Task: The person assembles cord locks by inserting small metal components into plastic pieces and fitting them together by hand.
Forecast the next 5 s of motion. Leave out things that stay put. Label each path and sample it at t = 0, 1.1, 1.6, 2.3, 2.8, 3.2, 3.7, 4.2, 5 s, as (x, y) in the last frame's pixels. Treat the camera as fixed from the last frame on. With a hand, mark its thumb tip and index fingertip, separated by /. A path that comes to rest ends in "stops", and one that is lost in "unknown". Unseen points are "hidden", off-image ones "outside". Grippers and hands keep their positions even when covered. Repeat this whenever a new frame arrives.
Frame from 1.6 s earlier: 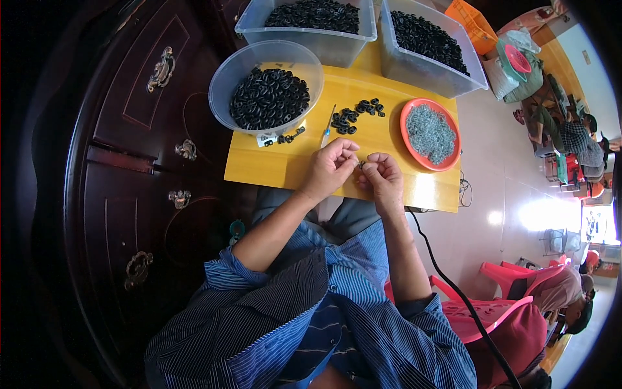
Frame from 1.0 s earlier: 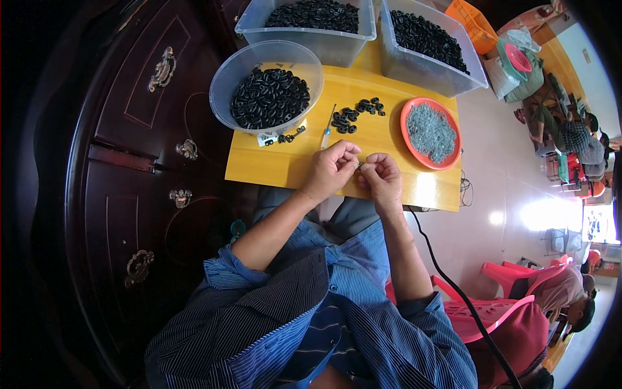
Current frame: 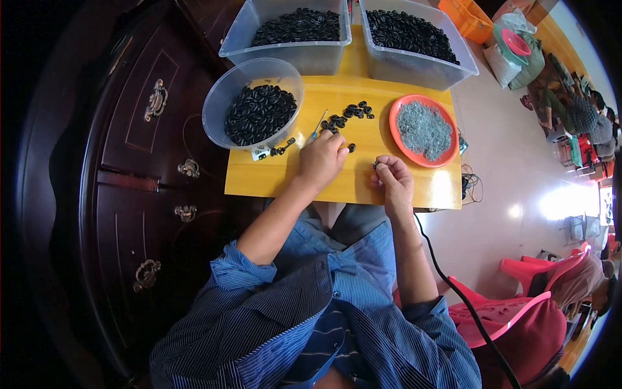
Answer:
small black plastic cord lock insert: (376, 164) (377, 163) (381, 157) (377, 154) (364, 168) (361, 168) stops
black oval cord lock shell: (351, 148) (355, 154) (374, 186) (370, 186) (350, 166) (351, 167) (352, 166) stops
left hand: (346, 151)/(343, 141) (360, 158)/(356, 150) (370, 189)/(376, 182) (369, 185)/(373, 175) (347, 168)/(351, 163) (346, 168)/(351, 162) (347, 169)/(352, 162) (351, 168)/(356, 163) (357, 174)/(360, 153)
right hand: (380, 165)/(379, 160) (381, 163)/(380, 159) (386, 157)/(384, 151) (380, 155)/(379, 150) (368, 168)/(367, 163) (365, 169)/(364, 165) (364, 169)/(363, 165) (363, 170)/(361, 166) (364, 164)/(359, 164)

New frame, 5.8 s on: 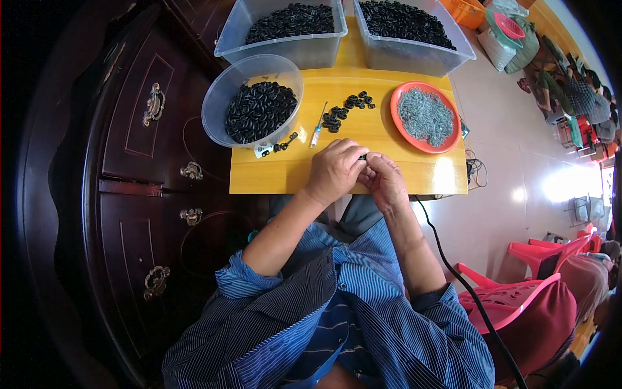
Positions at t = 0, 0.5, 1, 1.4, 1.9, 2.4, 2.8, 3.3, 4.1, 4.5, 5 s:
small blue-handled screwdriver: (319, 125) (319, 125) (319, 125) (319, 125) (319, 125) (319, 125) (319, 125) (319, 125) (319, 132) (340, 151) (342, 165)
left hand: (361, 161)/(365, 151) (363, 163)/(362, 148) (361, 162)/(361, 152) (362, 163)/(364, 152) (368, 162)/(373, 149) (371, 163)/(377, 151) (369, 158)/(373, 144) (330, 140)/(327, 123) (317, 142)/(317, 134) (333, 166)/(332, 159) (333, 178)/(343, 162)
right hand: (371, 155)/(367, 156) (372, 153)/(365, 154) (372, 155)/(365, 156) (373, 155)/(365, 156) (379, 155)/(363, 154) (381, 155)/(365, 149) (377, 153)/(361, 147) (380, 154)/(366, 143) (364, 156)/(361, 147) (357, 159)/(358, 147) (352, 162)/(355, 150)

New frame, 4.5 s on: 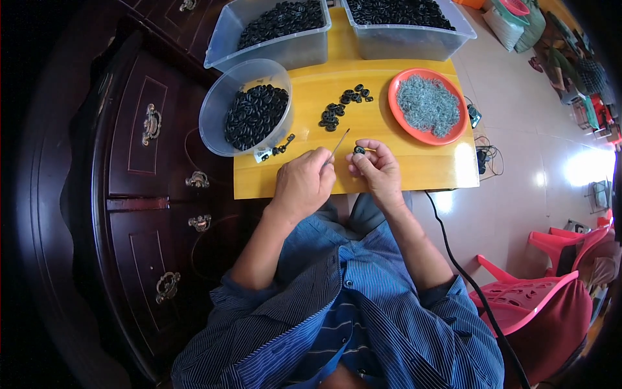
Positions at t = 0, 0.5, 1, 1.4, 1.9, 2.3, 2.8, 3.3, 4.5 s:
small blue-handled screwdriver: (334, 151) (338, 165) (336, 166) (336, 165) (341, 163) (341, 162) (341, 162) (330, 156) (319, 159)
left hand: (329, 166)/(328, 159) (329, 179)/(339, 162) (329, 181)/(337, 161) (324, 179)/(337, 161) (332, 181)/(341, 161) (328, 181)/(339, 160) (331, 183)/(340, 161) (314, 175)/(323, 155) (317, 182)/(311, 165)
right hand: (357, 156)/(358, 143) (351, 159)/(354, 146) (349, 159)/(353, 148) (348, 160)/(353, 149) (348, 160)/(353, 151) (349, 159)/(354, 150) (349, 160)/(354, 151) (355, 159)/(359, 148) (305, 48)/(309, 33)

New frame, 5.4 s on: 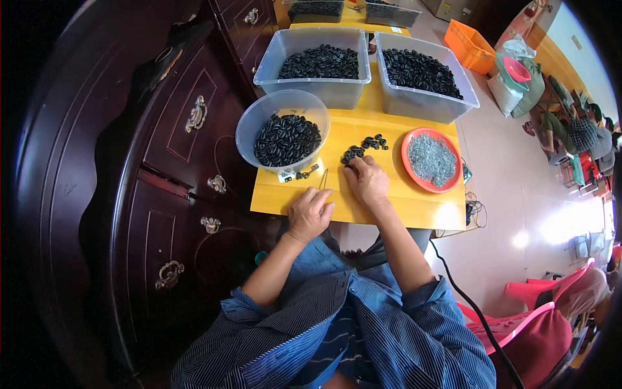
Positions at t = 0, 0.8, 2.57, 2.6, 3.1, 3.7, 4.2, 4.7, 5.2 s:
black oval cord lock shell: (349, 165) (367, 167) stops
left hand: (332, 205)/(330, 192) (338, 207)/(332, 189) (336, 197)/(333, 182) (338, 195)/(335, 179) (409, 186)/(414, 175) (409, 183)/(412, 175) (409, 183)/(411, 175) (415, 191)/(423, 179) (416, 191)/(421, 181)
right hand: (349, 170)/(354, 165) (382, 156)/(389, 150) (384, 186)/(388, 183) (385, 186)/(389, 183) (414, 203)/(412, 201) stops

